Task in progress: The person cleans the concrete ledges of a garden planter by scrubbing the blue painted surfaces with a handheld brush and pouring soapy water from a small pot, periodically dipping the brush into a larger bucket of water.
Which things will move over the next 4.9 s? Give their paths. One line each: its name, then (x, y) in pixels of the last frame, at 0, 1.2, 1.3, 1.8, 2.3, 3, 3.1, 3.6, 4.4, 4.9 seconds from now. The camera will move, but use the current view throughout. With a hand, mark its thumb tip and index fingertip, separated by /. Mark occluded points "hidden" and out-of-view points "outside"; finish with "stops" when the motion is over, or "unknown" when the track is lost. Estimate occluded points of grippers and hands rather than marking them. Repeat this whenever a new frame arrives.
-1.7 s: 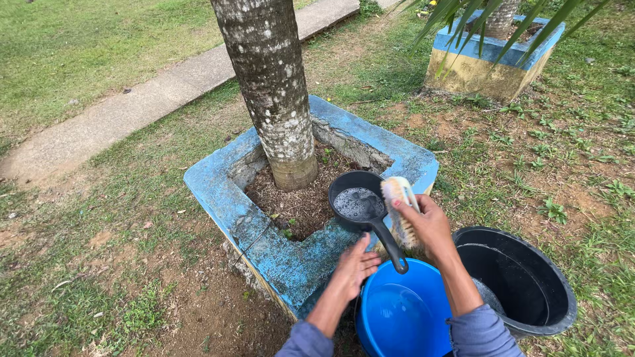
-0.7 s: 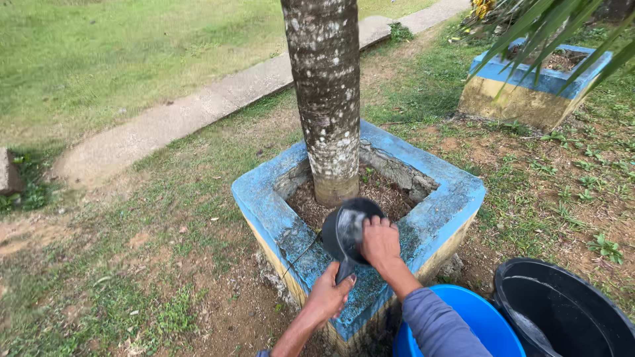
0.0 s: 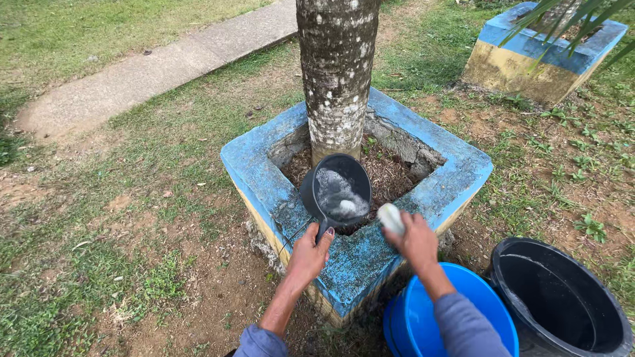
small black handled pot: (336, 192) (334, 187) (332, 190) (332, 188) (339, 187) (345, 192) (343, 191) (344, 191) (370, 198) (352, 181)
white scrub brush: (392, 220) (342, 248) (361, 242) (378, 248) (380, 253) (413, 229) (377, 251) (379, 240) (404, 220) (387, 225)
left hand: (331, 232)/(327, 239) (331, 227)/(323, 231) (328, 226)/(322, 229) (328, 223)/(323, 228) (332, 225)/(327, 230) (334, 228)/(327, 233) (334, 227)/(328, 232) (333, 227)/(328, 234) (350, 240)/(340, 235) (337, 223)/(332, 231)
right hand: (384, 230)/(399, 214) (335, 263)/(353, 242) (355, 254)/(373, 233) (371, 260)/(389, 238) (372, 265)/(391, 246) (398, 234)/(421, 226) (367, 262)/(389, 241) (368, 252)/(389, 238) (391, 232)/(408, 220) (378, 238)/(398, 231)

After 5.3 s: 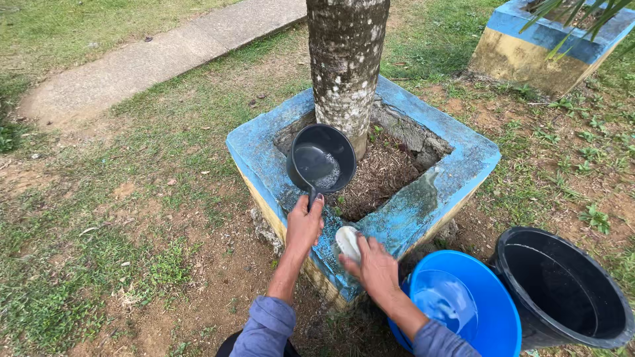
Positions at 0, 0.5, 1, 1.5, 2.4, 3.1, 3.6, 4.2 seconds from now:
small black handled pot: (321, 161) (322, 161) (322, 164) (318, 170) (296, 163) (278, 157) (274, 152) (277, 157)
white scrub brush: (349, 244) (348, 233) (379, 223) (343, 216) (320, 236) (300, 209) (316, 236) (332, 260)
left hand: (321, 198)/(322, 206) (321, 198)/(320, 209) (320, 200)/(320, 209) (313, 204)/(312, 212) (296, 197)/(294, 203) (281, 192)/(282, 199) stops
right hand: (346, 254)/(364, 232) (341, 247)/(359, 226) (369, 232)/(391, 216) (335, 229)/(351, 211) (315, 251)/(328, 230) (295, 223)/(306, 202) (313, 253)/(324, 227) (326, 276)/(337, 246)

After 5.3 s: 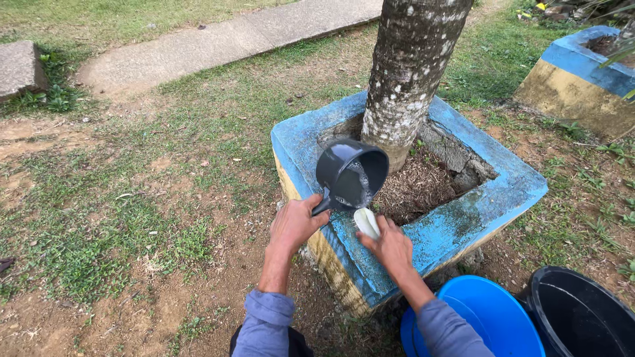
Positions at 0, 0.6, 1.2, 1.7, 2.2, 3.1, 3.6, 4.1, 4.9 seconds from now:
small black handled pot: (351, 176) (314, 150) (337, 155) (343, 156) (340, 153) (328, 145) (323, 147) (325, 143) (325, 160)
white scrub brush: (367, 224) (370, 216) (365, 201) (381, 225) (374, 225) (333, 192) (343, 220) (344, 227) (339, 201)
left hand: (327, 216)/(321, 201) (311, 191)/(307, 192) (330, 192)/(323, 196) (334, 192)/(328, 192) (332, 190)/(326, 189) (323, 185)/(317, 186) (321, 182)/(315, 182) (322, 182)/(316, 181) (303, 196)/(297, 188)
right hand: (356, 232)/(376, 215) (359, 226)/(379, 208) (355, 212)/(375, 198) (371, 235)/(389, 219) (367, 239)/(382, 222) (329, 207)/(343, 191) (339, 235)/(352, 213) (339, 242)/(352, 218) (330, 212)/(343, 199)

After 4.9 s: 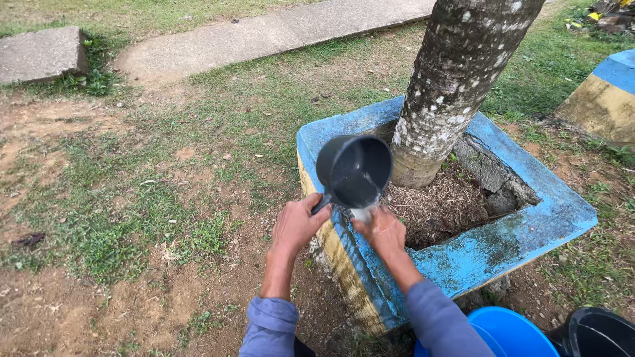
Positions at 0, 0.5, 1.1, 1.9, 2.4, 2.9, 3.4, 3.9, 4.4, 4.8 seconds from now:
small black handled pot: (354, 172) (322, 152) (358, 163) (371, 164) (379, 170) (404, 188) (431, 194) (429, 190) (434, 194) (437, 192)
white scrub brush: (362, 213) (372, 256) (381, 268) (378, 214) (403, 262) (439, 261) (450, 262) (425, 264) (423, 254) (411, 257)
left hand: (329, 207)/(323, 197) (316, 188)/(316, 193) (346, 198)/(342, 199) (357, 203)/(352, 201) (363, 204)/(358, 203) (385, 221)/(375, 220) (409, 230)/(399, 227) (409, 228)/(399, 223) (413, 230)/(404, 225) (414, 230)/(404, 226)
right hand: (352, 223)/(366, 212) (365, 268)/(377, 239) (371, 283)/(388, 252) (367, 225)/(388, 209) (392, 270)/(412, 250) (429, 274)/(451, 259) (440, 277)/(462, 256) (418, 280)/(436, 257) (414, 272)/(433, 253) (405, 273)/(424, 253)

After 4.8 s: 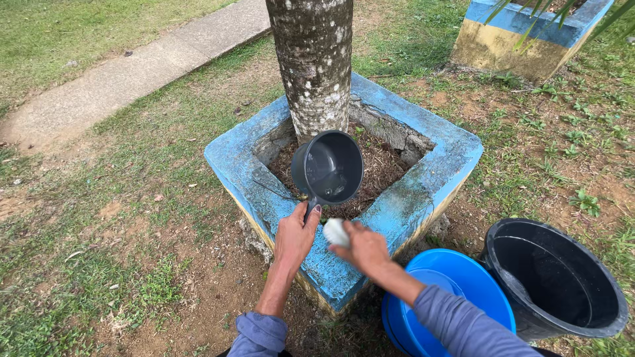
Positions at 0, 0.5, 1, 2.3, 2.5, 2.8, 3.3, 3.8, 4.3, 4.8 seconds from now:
small black handled pot: (327, 169) (321, 167) (350, 171) (312, 154) (311, 153) (320, 162) (324, 163) (364, 172) (408, 154) (352, 167)
white scrub brush: (336, 233) (344, 229) (357, 218) (384, 202) (358, 232) (395, 218) (375, 216) (389, 211) (417, 178) (427, 172)
left hand: (317, 210)/(312, 209) (314, 206)/(307, 205) (322, 217)/(314, 204) (297, 201)/(296, 197) (300, 198)/(296, 194) (303, 204)/(299, 201) (308, 208)/(302, 207) (348, 217)/(341, 204) (387, 206)/(379, 191) (378, 226)/(359, 200)
right hand: (334, 250)/(347, 226) (338, 244)/(354, 222) (350, 232)/(367, 214) (372, 212)/(391, 195) (351, 247)/(368, 223) (381, 228)/(402, 210) (369, 230)/(385, 208) (384, 221)/(398, 202) (404, 188)/(421, 172) (415, 179)/(436, 169)

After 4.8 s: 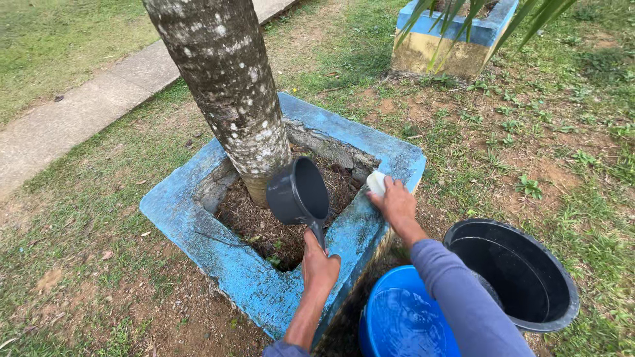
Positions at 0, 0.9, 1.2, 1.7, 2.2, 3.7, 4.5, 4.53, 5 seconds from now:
small black handled pot: (298, 193) (284, 201) (283, 199) (274, 197) (279, 193) (309, 198) stops
white scrub brush: (377, 184) (373, 203) (346, 237) (329, 220) (342, 212) (378, 204) (361, 228) (357, 235) (361, 209)
left hand: (333, 251)/(310, 227) (323, 247)/(299, 226) (318, 249)/(299, 226) (312, 245)/(292, 223) (315, 246)/(297, 222) (344, 265)/(315, 227) stops
right hand: (366, 193)/(386, 180) (365, 216)/(383, 198) (341, 255)/(352, 225) (326, 238)/(338, 214) (337, 227)/(352, 207) (369, 216)/(385, 199) (356, 243)/(369, 215) (356, 244)/(369, 216) (353, 225)/(369, 198)

